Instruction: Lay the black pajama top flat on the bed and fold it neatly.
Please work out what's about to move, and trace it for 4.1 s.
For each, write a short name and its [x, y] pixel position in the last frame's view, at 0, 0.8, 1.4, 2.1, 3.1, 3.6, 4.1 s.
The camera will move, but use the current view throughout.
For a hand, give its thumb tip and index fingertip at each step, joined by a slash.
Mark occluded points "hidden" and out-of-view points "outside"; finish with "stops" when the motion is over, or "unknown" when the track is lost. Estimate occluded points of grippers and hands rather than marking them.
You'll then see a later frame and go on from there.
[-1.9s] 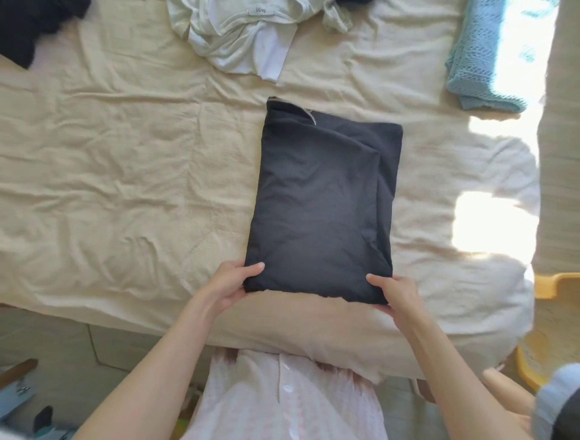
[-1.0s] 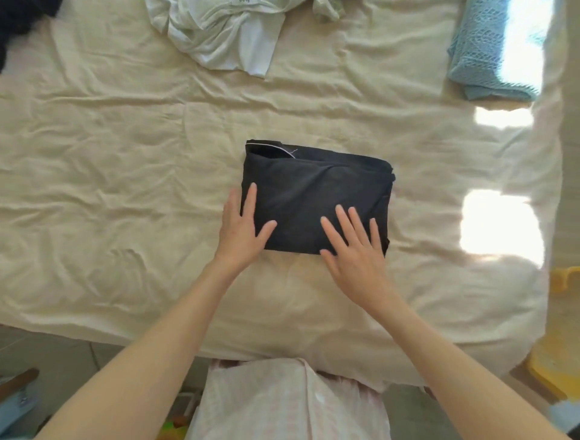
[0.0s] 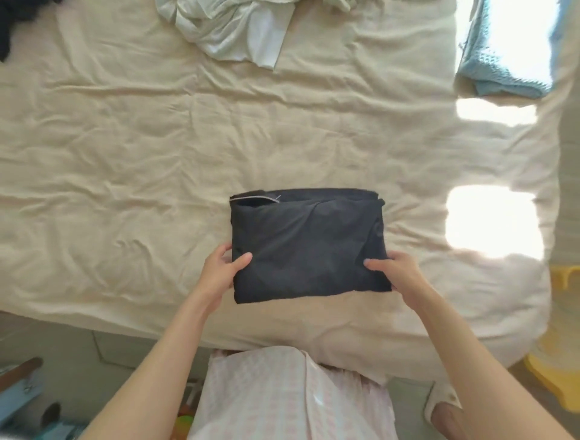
black pajama top: [308, 245] [294, 277] [340, 366] outside outside outside outside
left hand: [250, 254]/[243, 242] [221, 294]/[212, 268] [268, 410]/[259, 373] outside outside outside outside
right hand: [364, 263]/[363, 260] [357, 280]/[358, 267] [439, 418]/[443, 406] outside outside outside outside

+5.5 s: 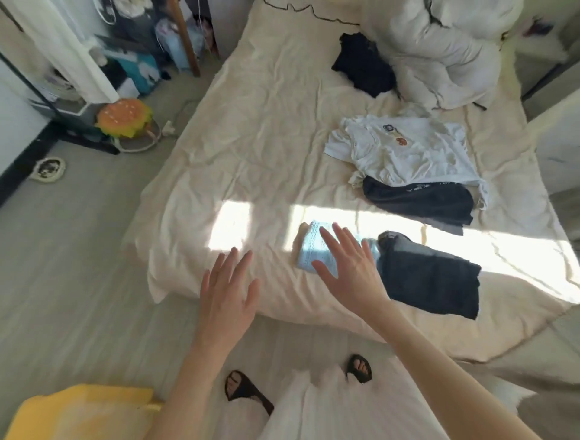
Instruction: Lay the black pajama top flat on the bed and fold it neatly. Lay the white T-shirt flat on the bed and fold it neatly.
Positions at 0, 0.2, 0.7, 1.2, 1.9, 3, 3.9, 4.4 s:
white T-shirt with bear print: [408, 152] [408, 152] [408, 152] [408, 152] [408, 152] [397, 160] [289, 97] [235, 119]
left hand: [255, 277]/[248, 251] [160, 260]/[157, 233] [18, 142]/[22, 119] outside [171, 37]/[189, 33] [289, 111]/[307, 103] [235, 84]/[240, 91] [192, 119]/[196, 132]
right hand: [313, 258]/[321, 224] [238, 250]/[251, 215] [116, 151]/[137, 130] [53, 39]/[77, 24] [212, 51]/[234, 52] [352, 122]/[352, 124] [223, 71]/[220, 74] [173, 135]/[167, 136]

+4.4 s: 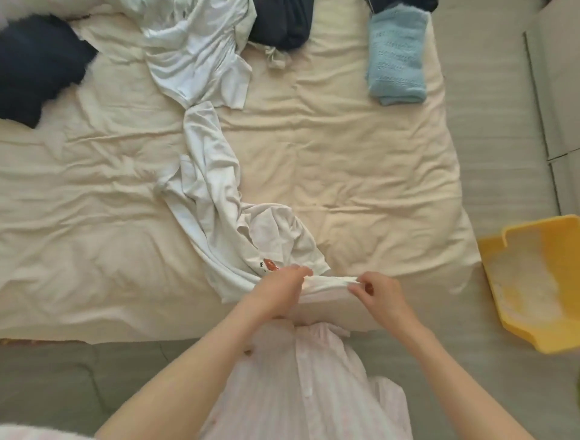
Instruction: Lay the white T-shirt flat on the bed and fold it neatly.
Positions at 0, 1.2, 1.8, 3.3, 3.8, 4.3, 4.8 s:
white T-shirt with bear print: [243, 231] [287, 121] outside outside hidden hidden outside

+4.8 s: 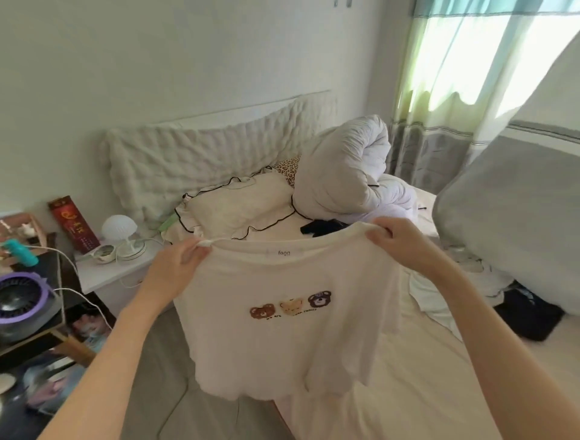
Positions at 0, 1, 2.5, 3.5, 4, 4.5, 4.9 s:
white T-shirt with bear print: [290, 322] [313, 269] [302, 303] [290, 288] [288, 286] [282, 274] [285, 278]
left hand: [208, 246]/[210, 249] [277, 194]/[270, 195] [241, 305]/[240, 310] [248, 248]/[248, 244] [232, 221]/[232, 218] [233, 242]/[234, 243] [231, 249]/[232, 250]
right hand: [368, 228]/[381, 240] [359, 202]/[358, 204] [270, 300]/[272, 291] [263, 269]/[264, 262] [267, 243]/[269, 240] [263, 236]/[264, 236] [263, 240]/[266, 244]

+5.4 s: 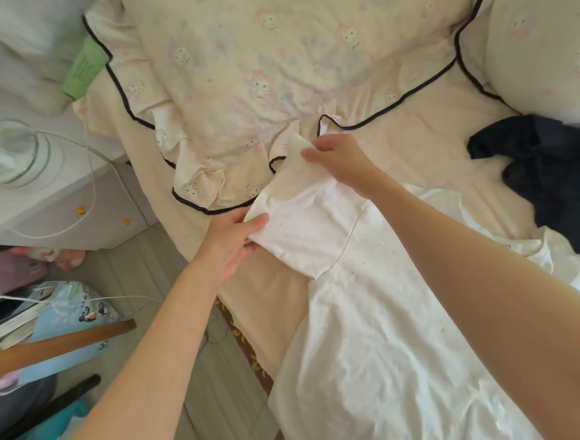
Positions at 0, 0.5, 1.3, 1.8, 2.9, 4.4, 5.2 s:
white T-shirt with bear print: [421, 349] [430, 355] [451, 391] [441, 402] [444, 417] outside [472, 413]
left hand: [267, 216]/[269, 207] [246, 234]/[233, 208] [279, 380]/[276, 395] [285, 435]/[286, 427] outside outside outside/[498, 416]
right hand: [302, 152]/[314, 161] [339, 179]/[345, 158] [363, 386]/[365, 346] outside/[369, 400] outside outside outside

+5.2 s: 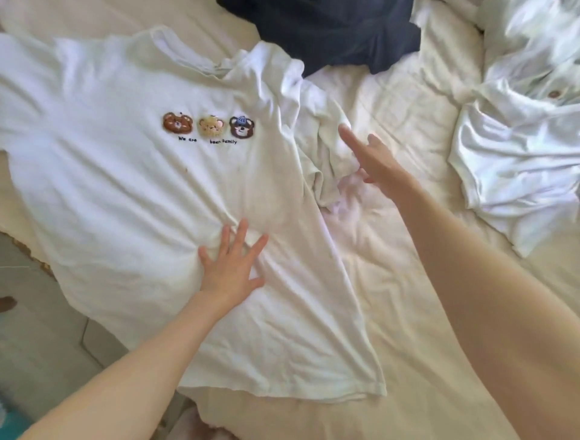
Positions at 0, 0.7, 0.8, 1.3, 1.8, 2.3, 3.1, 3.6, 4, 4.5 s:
white T-shirt with bear print: [195, 218] [208, 212] [210, 212] [210, 211] [208, 208] [203, 205] [208, 212] [208, 216] [207, 215] [211, 218]
left hand: [264, 277]/[265, 230] [274, 291]/[261, 228] [275, 290]/[262, 228] [275, 290]/[263, 226] [265, 287]/[263, 238] [271, 387]/[279, 366] [268, 398]/[273, 398] [258, 408]/[264, 405] [259, 430]/[291, 376] [247, 423]/[285, 392]
right hand: [337, 128]/[366, 137] [422, 114]/[428, 135] [405, 137]/[405, 156] [418, 161]/[413, 162] [343, 287]/[347, 282] [341, 335]/[340, 334] [377, 343]/[372, 346] [373, 347]/[370, 358] [377, 375]/[378, 395] [387, 391]/[387, 400]

